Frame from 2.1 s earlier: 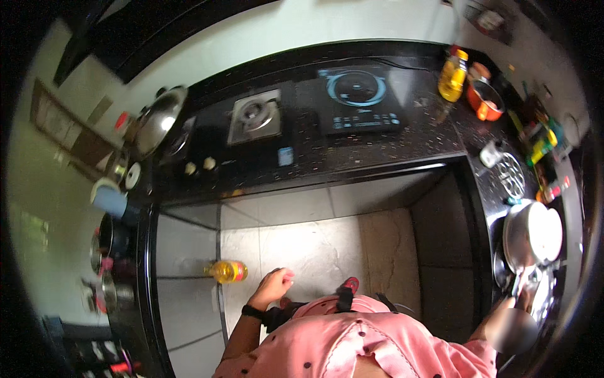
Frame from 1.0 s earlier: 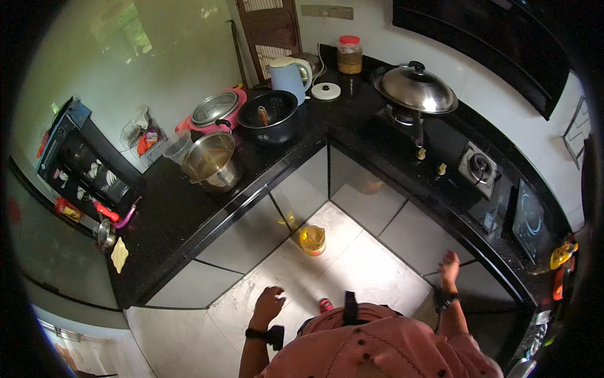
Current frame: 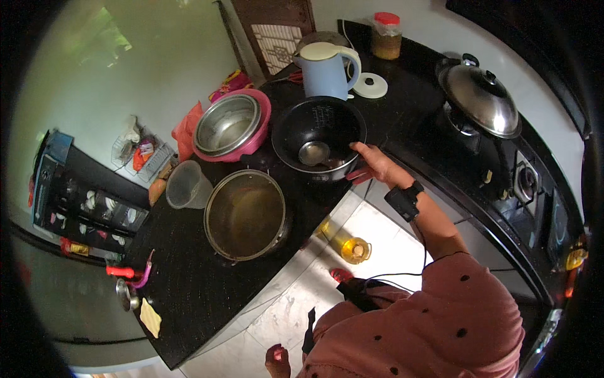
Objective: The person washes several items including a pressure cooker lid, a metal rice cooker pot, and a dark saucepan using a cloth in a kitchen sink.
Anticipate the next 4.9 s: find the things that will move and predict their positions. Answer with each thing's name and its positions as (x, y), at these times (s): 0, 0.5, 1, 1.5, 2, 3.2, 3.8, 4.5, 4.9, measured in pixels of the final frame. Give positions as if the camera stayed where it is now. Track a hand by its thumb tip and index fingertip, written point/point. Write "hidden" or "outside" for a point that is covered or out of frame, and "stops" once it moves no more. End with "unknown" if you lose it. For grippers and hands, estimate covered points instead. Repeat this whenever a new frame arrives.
black rice cooker pot: (319, 137) (348, 157) (403, 309) outside outside outside outside stops
steel ladle with wooden handle: (326, 160) (357, 203) (402, 370) outside hidden hidden hidden hidden hidden
left hand: (283, 348)/(278, 343) (271, 333)/(268, 326) (298, 332)/(300, 327) outside unknown
right hand: (351, 147)/(350, 153) (378, 193)/(375, 185) (409, 366)/(403, 366) outside unknown

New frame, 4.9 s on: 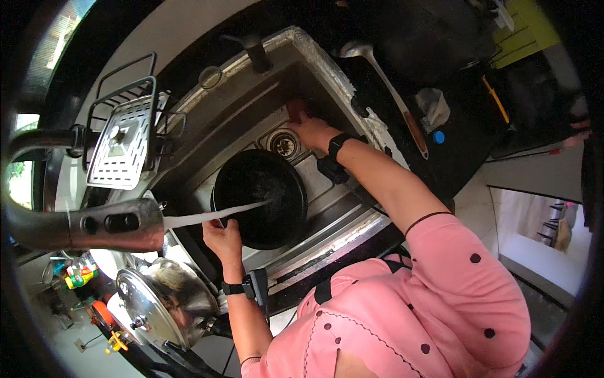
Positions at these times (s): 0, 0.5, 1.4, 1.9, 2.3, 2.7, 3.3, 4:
black rice cooker pot: (260, 198) (259, 199) (259, 197) (269, 192) (265, 193) (269, 190) (274, 190) (279, 189)
dark red dishcloth: (297, 111) (310, 125) hidden hidden (271, 231) (273, 221) (261, 218) (292, 177)
left hand: (229, 219)/(220, 220) (229, 209)/(218, 203) (225, 205)/(217, 192) (234, 201)/(226, 188) (231, 203)/(222, 192) (232, 203)/(222, 191) (238, 197)/(229, 186) (239, 192)/(230, 189)
right hand: (303, 134)/(290, 126) (301, 148)/(300, 143) (249, 233)/(243, 233) (260, 216)/(256, 212) (272, 234)/(266, 232) (277, 227)/(277, 223) (268, 227)/(263, 226) (295, 196)/(294, 192)

